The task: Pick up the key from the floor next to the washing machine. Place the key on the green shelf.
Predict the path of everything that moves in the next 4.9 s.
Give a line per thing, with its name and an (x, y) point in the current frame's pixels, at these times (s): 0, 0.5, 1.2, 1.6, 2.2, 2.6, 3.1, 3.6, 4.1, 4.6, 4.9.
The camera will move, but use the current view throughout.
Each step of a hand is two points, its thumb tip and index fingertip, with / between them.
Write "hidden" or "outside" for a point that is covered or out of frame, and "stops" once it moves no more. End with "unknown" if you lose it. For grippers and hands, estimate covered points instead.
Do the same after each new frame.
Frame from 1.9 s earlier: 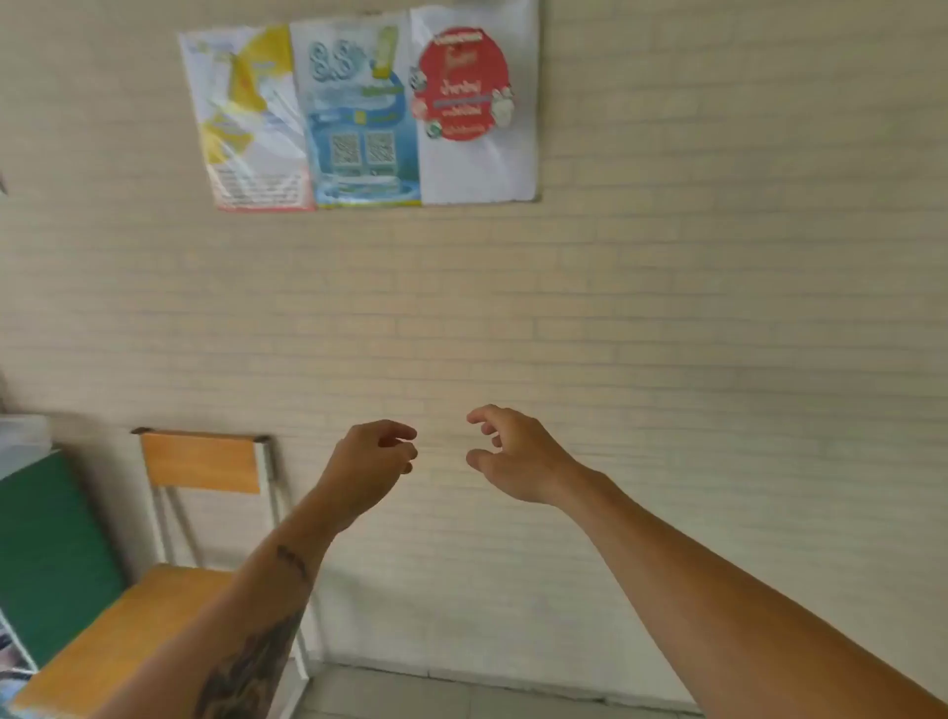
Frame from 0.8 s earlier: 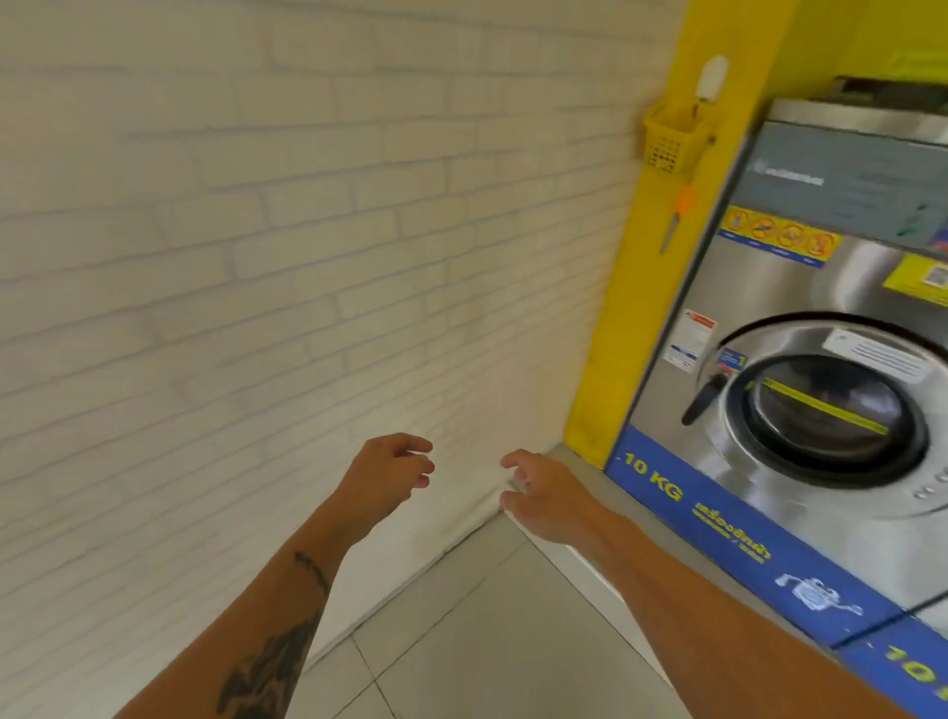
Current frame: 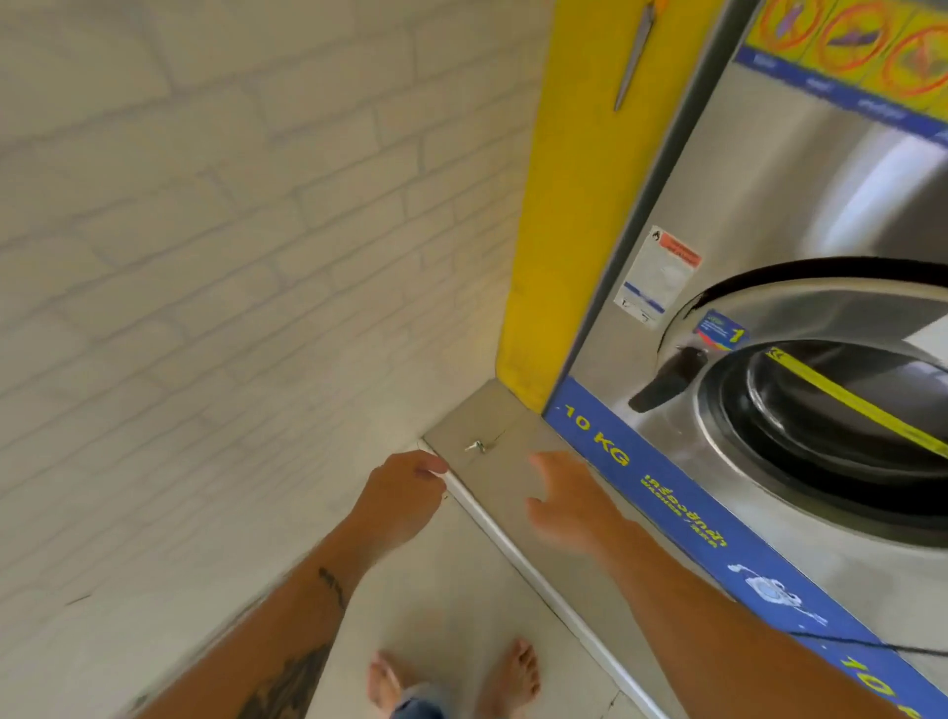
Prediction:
small silver keys on a ring: (477, 446) (477, 446) (483, 448) (472, 438) (449, 418) (419, 396) (219, 581) hidden hidden hidden hidden
left hand: (434, 479)/(452, 469) (461, 445)/(473, 441) (482, 459)/(488, 444) (476, 450)/(479, 450) (442, 422)/(451, 428) (411, 410)/(422, 416) (205, 642)/(241, 620) unknown
right hand: (533, 494)/(533, 454) (512, 463)/(513, 442) (499, 472)/(507, 446) (499, 473)/(507, 446) (498, 452)/(504, 432) (478, 426)/(477, 394) (378, 579)/(348, 489) unknown

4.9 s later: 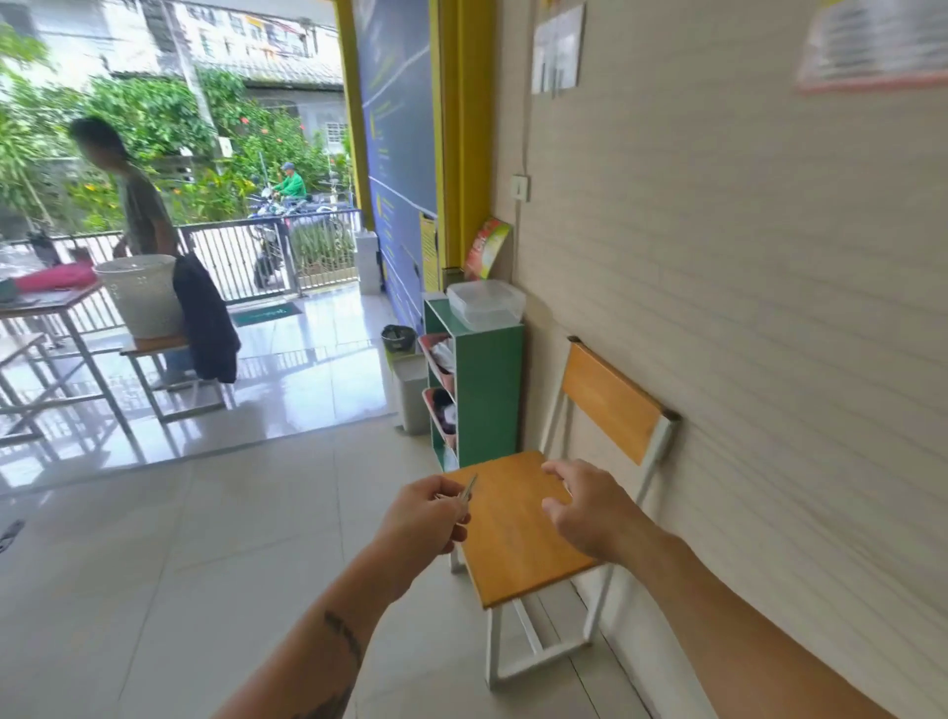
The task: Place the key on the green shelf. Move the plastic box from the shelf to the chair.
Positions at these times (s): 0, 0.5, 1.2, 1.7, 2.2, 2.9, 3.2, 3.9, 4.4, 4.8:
small silver keys on a ring: (467, 491) (360, 358) (391, 276) (424, 273) (446, 294) (453, 301) stops
left hand: (455, 508)/(470, 504) (348, 361)/(358, 360) (379, 284)/(384, 280) (416, 276)/(420, 274) (441, 291)/(446, 292) (445, 300)/(456, 295) (440, 295)/(449, 291) (448, 296)/(458, 293) stops
right hand: (546, 497)/(543, 462) (415, 363)/(423, 348) (416, 280)/(423, 273) (439, 280)/(448, 276) (448, 286)/(460, 281) (447, 287)/(460, 282) (447, 287)/(460, 281) (447, 296)/(468, 281) stops

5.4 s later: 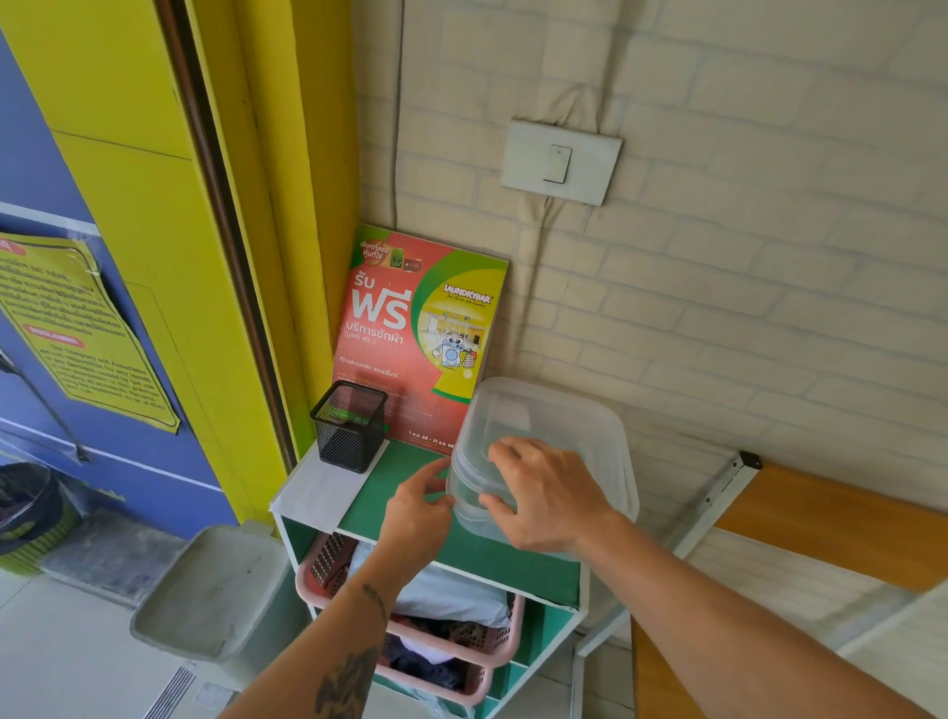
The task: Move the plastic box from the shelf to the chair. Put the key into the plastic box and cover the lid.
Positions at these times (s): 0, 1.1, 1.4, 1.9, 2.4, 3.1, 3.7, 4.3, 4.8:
clear plastic box lid: (545, 451) (544, 455) (545, 449) (625, 455) (829, 628) outside outside outside outside
left hand: (445, 503)/(453, 463) (480, 435)/(488, 410) (486, 437)/(480, 404) (568, 461)/(560, 409) (787, 629)/(760, 564) outside/(727, 684) outside/(704, 691) (763, 637)/(779, 625) (597, 519)/(635, 510)
right hand: (485, 497)/(500, 467) (606, 461)/(627, 441) (605, 462)/(627, 435) (688, 496)/(718, 459) (930, 693)/(928, 647) outside outside (855, 688)/(834, 649) (705, 533)/(697, 500)

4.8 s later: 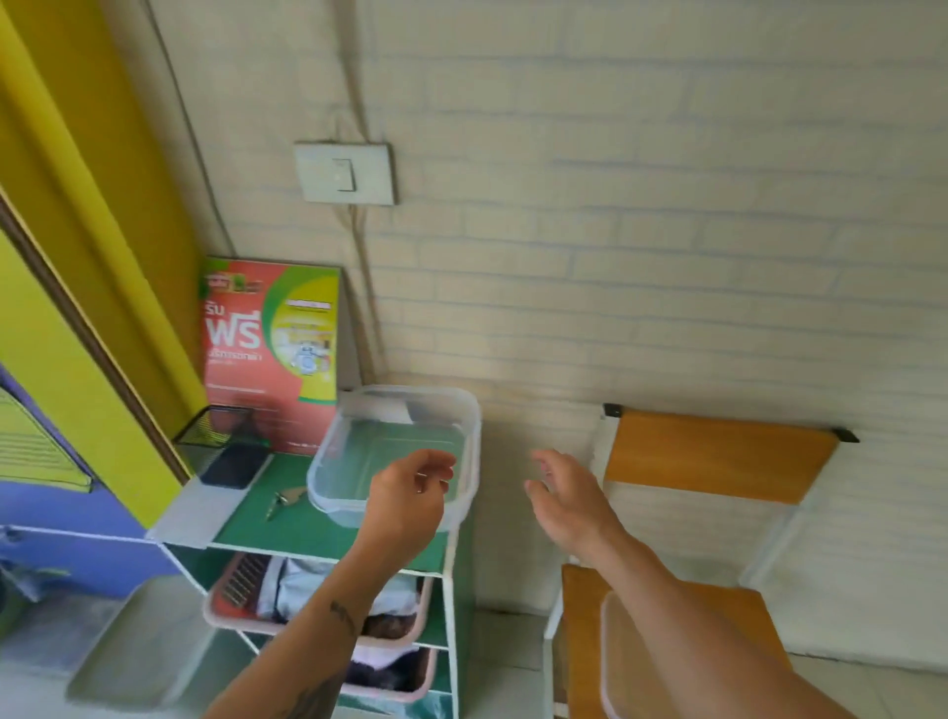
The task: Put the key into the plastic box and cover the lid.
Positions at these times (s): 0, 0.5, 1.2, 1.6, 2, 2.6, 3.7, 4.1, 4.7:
small silver keys on a ring: (284, 500) (291, 497) (300, 492) (298, 460) (376, 412) (405, 466) (403, 473) stops
left hand: (424, 483)/(456, 467) (280, 468)/(304, 453) (289, 497)/(303, 489) (293, 453)/(304, 450) (366, 408)/(377, 409) (383, 438)/(402, 435) (595, 590)/(622, 589) (626, 626)/(630, 608) (628, 672)/(617, 631)
right hand: (527, 477)/(530, 451) (452, 460)/(475, 428) (456, 461)/(463, 420) (455, 464)/(464, 418) (452, 463)/(467, 420) (447, 457)/(467, 419) (709, 627)/(701, 595) (729, 688)/(725, 666) (706, 701)/(720, 669)

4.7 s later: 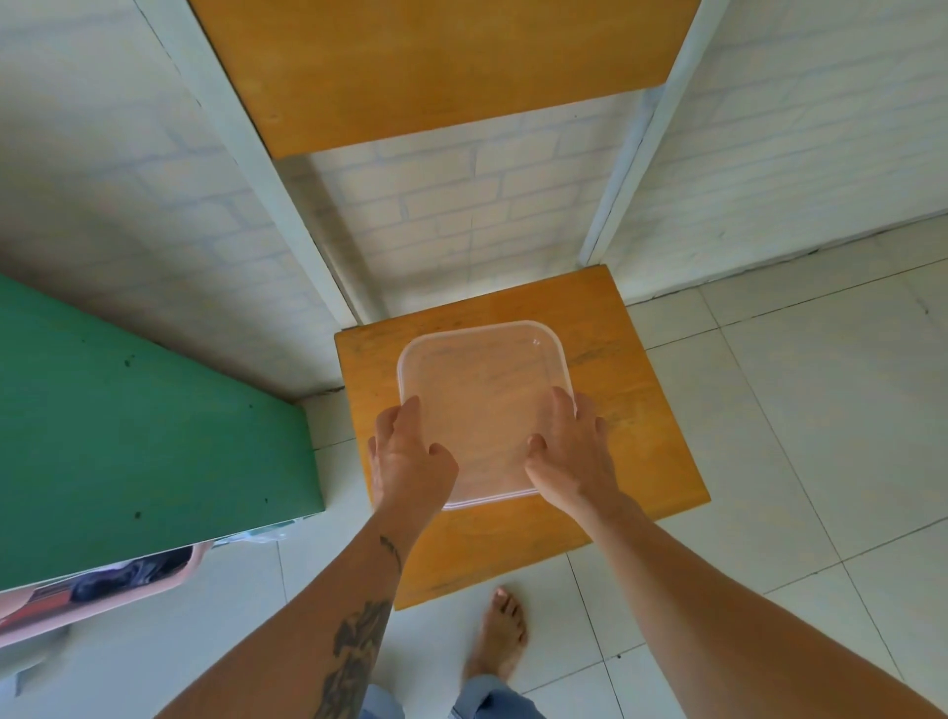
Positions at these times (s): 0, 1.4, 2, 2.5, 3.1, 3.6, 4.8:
clear plastic box lid: (486, 412) hidden hidden hidden hidden hidden outside

